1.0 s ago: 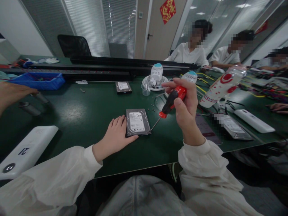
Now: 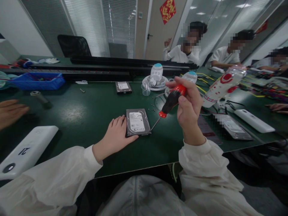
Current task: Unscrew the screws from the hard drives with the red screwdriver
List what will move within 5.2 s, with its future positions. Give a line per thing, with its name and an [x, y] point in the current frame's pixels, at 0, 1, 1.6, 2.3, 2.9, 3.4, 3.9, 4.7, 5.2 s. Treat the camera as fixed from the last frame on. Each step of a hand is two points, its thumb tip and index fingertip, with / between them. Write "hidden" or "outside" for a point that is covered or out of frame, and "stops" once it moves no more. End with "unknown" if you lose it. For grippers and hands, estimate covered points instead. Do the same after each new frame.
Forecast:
right hand: [181, 98]/[175, 80] [179, 97]/[177, 80] [172, 99]/[177, 80] [181, 98]/[177, 82] [175, 98]/[177, 81] [171, 101]/[177, 82] [177, 97]/[177, 80] [177, 97]/[176, 89] [170, 100]/[174, 84]

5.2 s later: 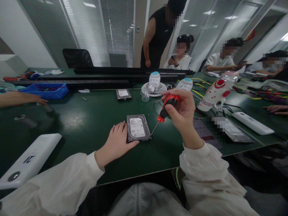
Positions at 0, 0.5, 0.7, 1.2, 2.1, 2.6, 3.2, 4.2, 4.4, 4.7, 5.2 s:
right hand: [167, 107]/[169, 92] [166, 105]/[170, 93] [174, 104]/[170, 88] [174, 103]/[172, 91] [174, 104]/[172, 90] [171, 104]/[171, 90] [163, 107]/[174, 91] [169, 104]/[173, 91] [172, 105]/[174, 92] [169, 104]/[174, 91] [176, 104]/[174, 92]

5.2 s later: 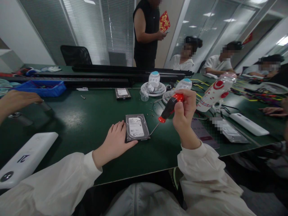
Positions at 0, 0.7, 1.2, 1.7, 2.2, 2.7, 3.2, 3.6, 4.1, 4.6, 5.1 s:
right hand: [176, 104]/[174, 92] [172, 103]/[175, 87] [171, 103]/[174, 89] [171, 103]/[173, 90] [172, 103]/[174, 91] [171, 104]/[174, 92] [172, 103]/[173, 91] [170, 104]/[174, 93] [168, 106]/[172, 89] [165, 108]/[171, 91] [165, 107]/[171, 91]

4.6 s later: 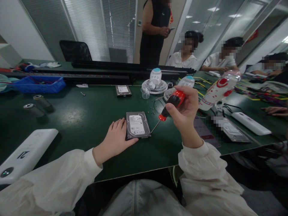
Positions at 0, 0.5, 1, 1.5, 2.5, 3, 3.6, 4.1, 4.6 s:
red and black screwdriver: [168, 110] [168, 110] [168, 110] [166, 109] [181, 100] [176, 116] [167, 129] stops
right hand: [168, 105]/[174, 87] [168, 105]/[175, 87] [168, 104]/[175, 87] [164, 105]/[173, 86] [174, 96]/[194, 92] [173, 118]/[175, 110] [164, 141]/[164, 131] [158, 111]/[157, 109] [150, 109]/[151, 105]

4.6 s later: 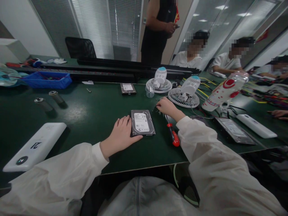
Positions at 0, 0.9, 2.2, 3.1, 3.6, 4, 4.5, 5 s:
right hand: [154, 108]/[155, 104] [159, 105]/[157, 107] [159, 104]/[157, 106] [142, 126]/[140, 129] [136, 131]/[136, 135] stops

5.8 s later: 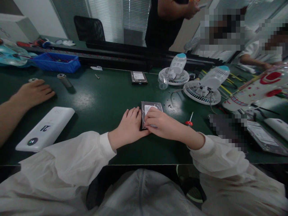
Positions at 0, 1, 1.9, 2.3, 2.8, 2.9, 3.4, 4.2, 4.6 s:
red and black screwdriver: [189, 124] [189, 124] [189, 124] [188, 129] [214, 114] [224, 111] [235, 66] [172, 95] [170, 95]
right hand: [145, 126]/[146, 130] [146, 126]/[147, 129] [172, 114]/[176, 112] [177, 137]/[189, 133] [229, 118]/[228, 107] [243, 112]/[242, 98] [206, 72]/[217, 27] [166, 95]/[177, 60] [166, 97]/[175, 62]

